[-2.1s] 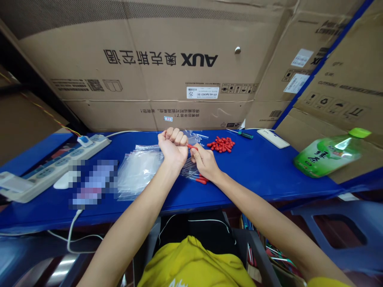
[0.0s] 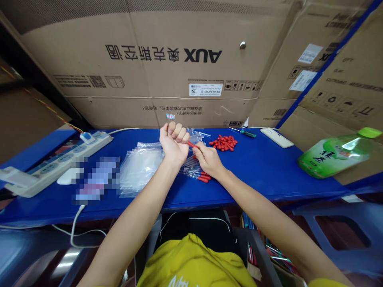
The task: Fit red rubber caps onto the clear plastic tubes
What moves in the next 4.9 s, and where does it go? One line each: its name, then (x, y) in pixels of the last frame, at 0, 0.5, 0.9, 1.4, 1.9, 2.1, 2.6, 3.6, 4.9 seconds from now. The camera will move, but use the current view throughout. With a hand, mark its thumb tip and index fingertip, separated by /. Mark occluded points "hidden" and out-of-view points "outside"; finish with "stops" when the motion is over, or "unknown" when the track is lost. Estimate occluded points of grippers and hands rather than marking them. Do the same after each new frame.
red rubber cap: (193, 145) (193, 147) (193, 146) (192, 146) (200, 146) (200, 147) (200, 152) hidden hidden
clear plastic tube: (187, 142) (187, 144) (187, 143) (186, 141) (185, 139) (186, 148) (188, 156) hidden hidden
red rubber cap: hidden hidden hidden hidden hidden hidden hidden (222, 143) (210, 138)
left hand: (169, 122)/(170, 136) (170, 124)/(170, 137) (171, 124)/(170, 137) (172, 125)/(171, 137) (165, 119)/(172, 130) (162, 122)/(168, 127) (194, 151)/(196, 150) (191, 141)/(196, 140) (204, 142)/(207, 146)
right hand: (193, 150)/(194, 155) (194, 150)/(195, 156) (194, 150)/(196, 157) (193, 150)/(195, 157) (197, 148)/(198, 153) (202, 148)/(203, 153) (206, 156)/(203, 154) (218, 147)/(220, 145) (207, 141)/(208, 139)

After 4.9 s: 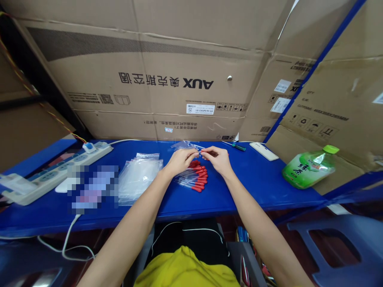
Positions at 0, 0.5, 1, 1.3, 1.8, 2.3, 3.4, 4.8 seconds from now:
left hand: (199, 154)/(201, 158) (197, 156)/(199, 156) (197, 154)/(199, 157) (198, 155)/(200, 158) (198, 153)/(200, 154) (199, 155)/(201, 159) (196, 150)/(193, 158) (197, 151)/(197, 155)

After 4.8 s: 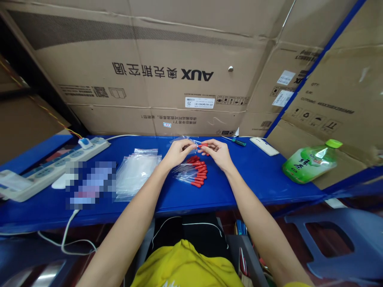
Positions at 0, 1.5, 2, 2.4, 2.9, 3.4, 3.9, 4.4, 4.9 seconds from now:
red rubber cap: hidden (221, 144) (218, 147) (205, 146) (202, 145) (200, 147) (199, 151) (201, 148) (199, 151)
clear plastic tube: hidden hidden (187, 143) (193, 146) (195, 146) (195, 147) (194, 152) stops
left hand: (197, 146)/(196, 150) (184, 150)/(186, 150) (188, 145)/(190, 147) (196, 147)/(194, 152) (196, 148)/(195, 154) (197, 150)/(198, 155) (196, 153)/(194, 157) stops
right hand: (201, 148)/(201, 144) (219, 143)/(220, 147) (218, 147)/(219, 149) (203, 146)/(205, 146) (200, 149)/(201, 148) (200, 149)/(201, 149) (199, 152)/(199, 152) (201, 150)/(200, 148) (201, 151)/(200, 149)

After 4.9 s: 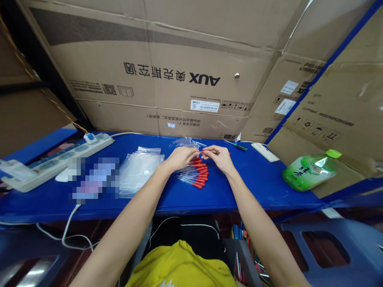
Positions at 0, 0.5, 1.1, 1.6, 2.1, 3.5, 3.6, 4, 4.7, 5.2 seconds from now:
red rubber cap: (202, 152) (203, 152) (203, 150) (204, 149) (205, 146) (193, 152) (193, 153) (194, 153) (194, 151) (198, 162)
clear plastic tube: (197, 152) (198, 152) (198, 150) (198, 150) (197, 143) (187, 152) (187, 152) (187, 151) (187, 149) (186, 165)
left hand: (199, 154)/(197, 158) (199, 153)/(198, 156) (198, 151)/(198, 155) (200, 152)/(199, 156) (198, 141)/(198, 141) (170, 136)/(173, 146) (171, 135)/(173, 146) (170, 135)/(173, 146) (171, 132)/(175, 144) (188, 145)/(187, 147)
right hand: (204, 152)/(203, 151) (203, 152)/(203, 150) (204, 152)/(204, 150) (204, 150)/(205, 150) (206, 147)/(207, 146) (191, 155)/(194, 156) (191, 155)/(194, 156) (191, 155)/(193, 157) (192, 155)/(194, 153) (199, 165)/(200, 164)

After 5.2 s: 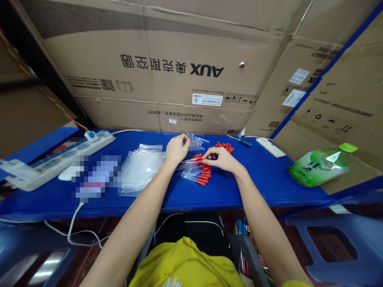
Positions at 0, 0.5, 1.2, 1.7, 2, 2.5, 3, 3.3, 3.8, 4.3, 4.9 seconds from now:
red rubber cap: hidden hidden hidden hidden hidden (233, 147) (231, 147) (230, 148) (236, 144) (213, 141) (209, 144)
clear plastic tube: hidden hidden hidden hidden hidden hidden hidden hidden (191, 142) (197, 142) (202, 142)
left hand: (190, 141)/(189, 143) (192, 153)/(192, 152) (190, 150)/(191, 152) (189, 150)/(191, 150) (188, 147)/(191, 148) (191, 143)/(191, 145) (192, 142)/(192, 146) (192, 142)/(191, 146) (193, 143)/(193, 146) (198, 144)/(199, 147) (203, 145)/(204, 148)
right hand: (202, 161)/(203, 161) (212, 146)/(212, 148) (238, 145)/(235, 143) (234, 154)/(226, 147) (234, 153)/(226, 147) (234, 148)/(226, 143) (232, 147)/(226, 145) (229, 148)/(226, 145) (233, 145)/(230, 144) (214, 143)/(214, 142) (208, 145)/(208, 145)

